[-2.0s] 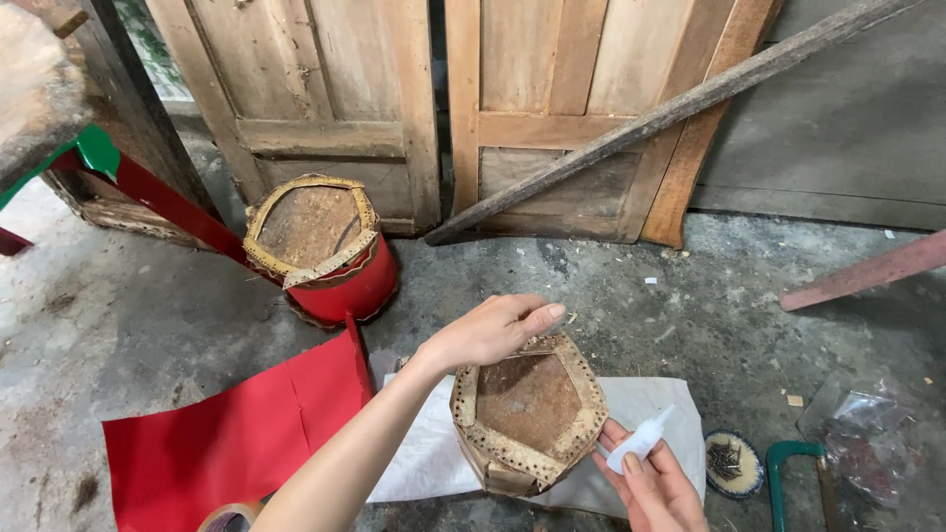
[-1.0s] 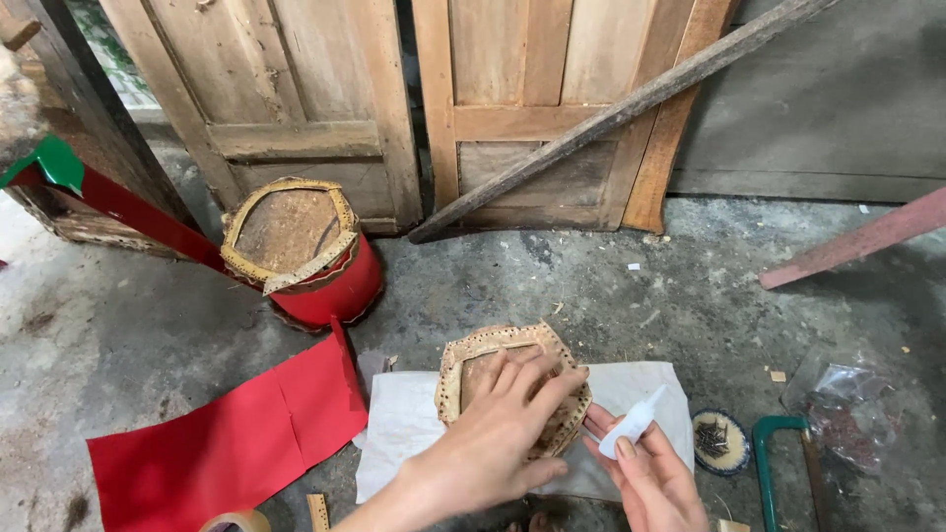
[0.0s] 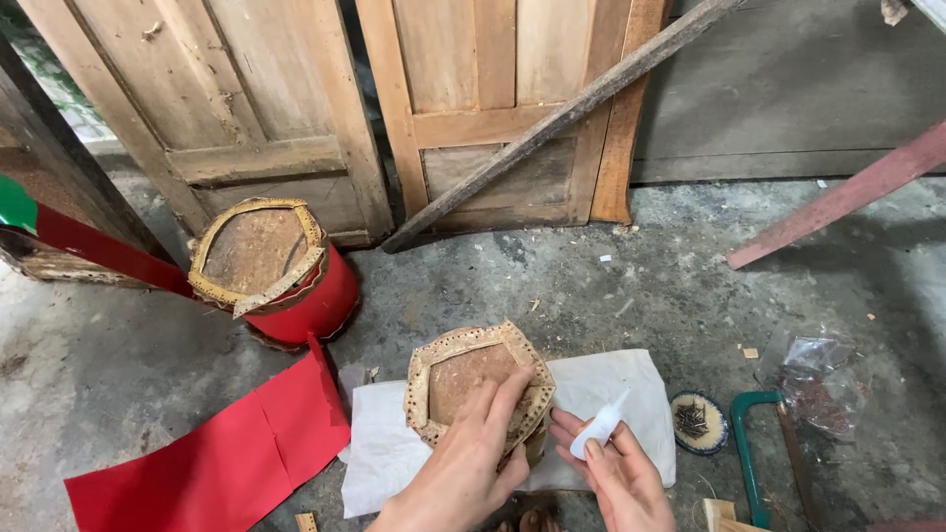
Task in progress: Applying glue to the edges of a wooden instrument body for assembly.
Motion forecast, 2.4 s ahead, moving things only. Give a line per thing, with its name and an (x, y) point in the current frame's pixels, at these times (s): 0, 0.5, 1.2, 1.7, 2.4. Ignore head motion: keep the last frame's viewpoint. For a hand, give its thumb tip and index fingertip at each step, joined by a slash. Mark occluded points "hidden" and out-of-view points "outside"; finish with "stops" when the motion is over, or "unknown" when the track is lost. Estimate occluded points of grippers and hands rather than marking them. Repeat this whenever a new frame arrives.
small white glue bottle: (599, 427) (603, 426) (590, 441) (572, 436) (595, 424)
left hand: (522, 452)/(531, 370) (536, 459)/(536, 416) (537, 461)/(539, 423) (521, 460)/(529, 422) (374, 400)/(373, 365)
right hand: (592, 438)/(580, 407) (591, 439)/(581, 412) (574, 455)/(573, 422) (558, 448)/(546, 423) (581, 440)/(575, 427)

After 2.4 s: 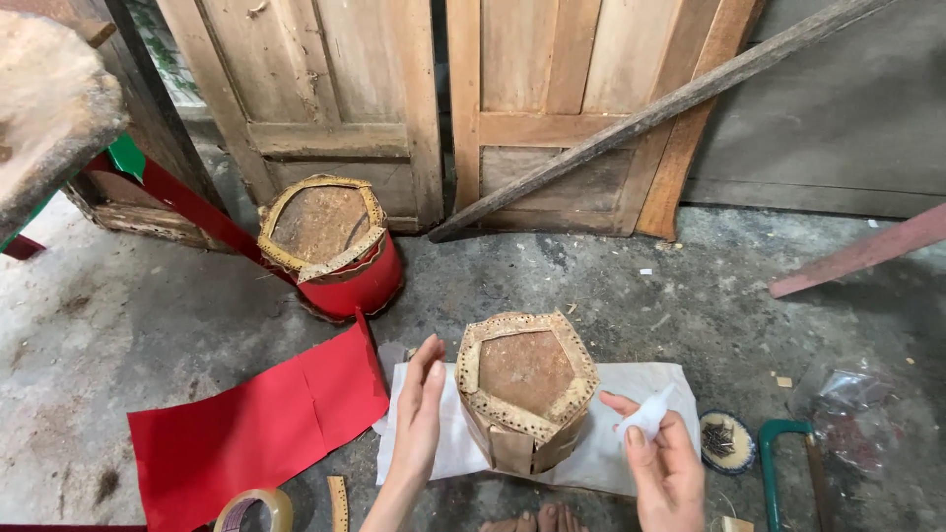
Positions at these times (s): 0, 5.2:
left hand: (438, 369)/(434, 339) (269, 415)/(274, 368)
right hand: (633, 429)/(624, 418) (609, 484)/(582, 458)

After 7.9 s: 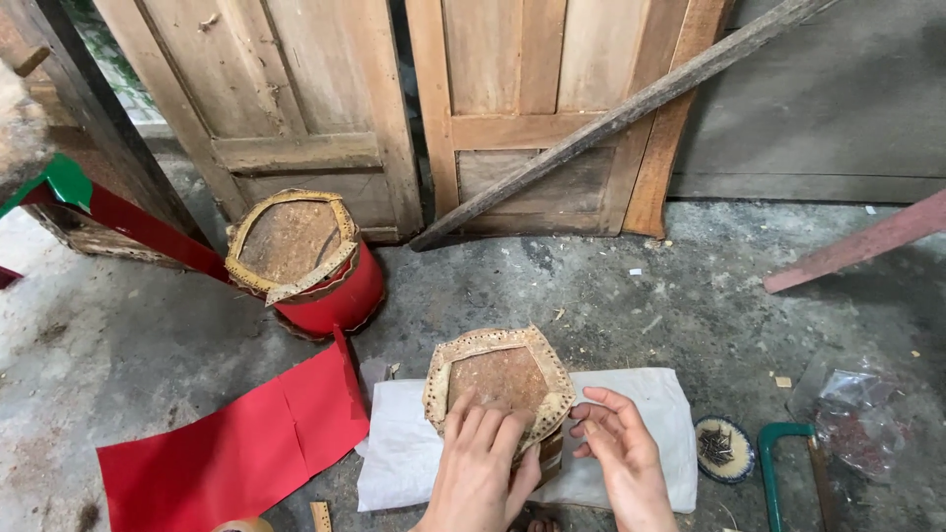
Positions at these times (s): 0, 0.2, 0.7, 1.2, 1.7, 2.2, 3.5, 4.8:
left hand: (530, 448)/(531, 417) (531, 443)/(531, 414) (530, 442)/(531, 415) (532, 439)/(530, 416) (533, 441)/(531, 416) (530, 446)/(531, 416) (538, 458)/(535, 440) (559, 455)/(552, 422)
right hand: (586, 422)/(585, 394) (574, 431)/(570, 414) (571, 426)/(569, 414) (564, 419)/(565, 404) (562, 417)/(565, 402) (562, 421)/(563, 405) (571, 419)/(575, 404) (565, 419)/(574, 404)

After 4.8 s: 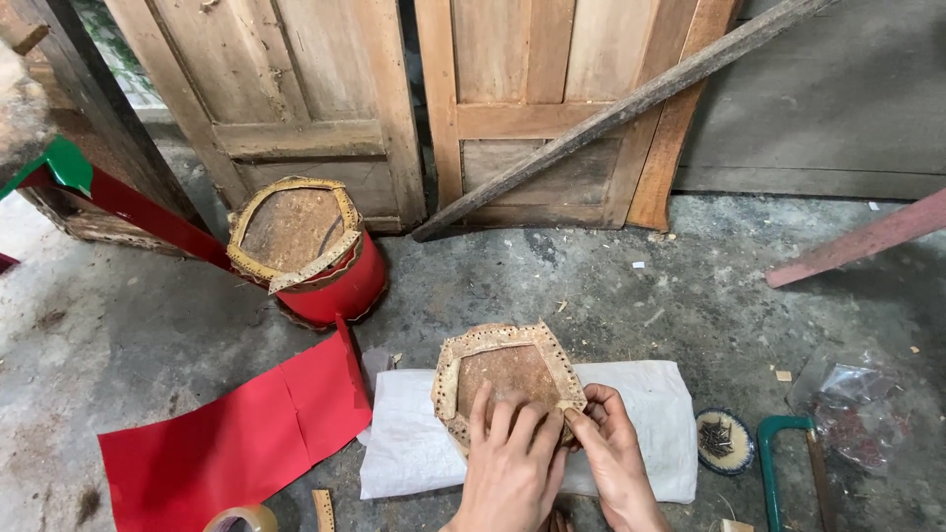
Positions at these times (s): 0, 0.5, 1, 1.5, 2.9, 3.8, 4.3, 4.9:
left hand: (567, 447)/(560, 414) (562, 438)/(557, 410) (560, 444)/(561, 416) (555, 440)/(559, 417) (561, 450)/(561, 442) (563, 448)/(565, 433) (553, 517)/(541, 448) outside
right hand: (570, 411)/(579, 396) (574, 410)/(577, 393) (575, 411)/(581, 396) (583, 402)/(582, 392) outside outside outside outside

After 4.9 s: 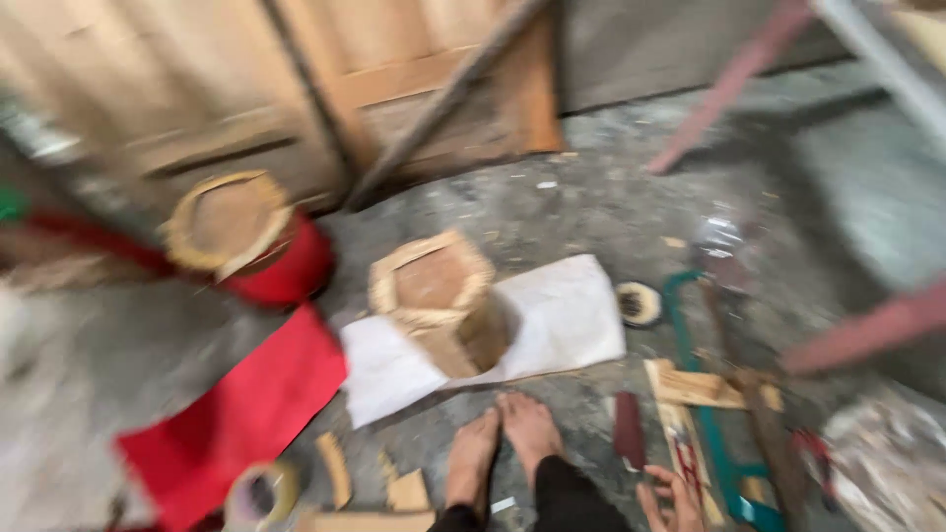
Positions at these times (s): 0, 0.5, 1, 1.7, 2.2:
left hand: (493, 410)/(503, 426) (436, 496)/(454, 496) outside outside outside
right hand: (643, 488)/(650, 470) (505, 421)/(502, 396) (503, 401)/(510, 392) (512, 408)/(514, 397) (516, 406)/(513, 397)

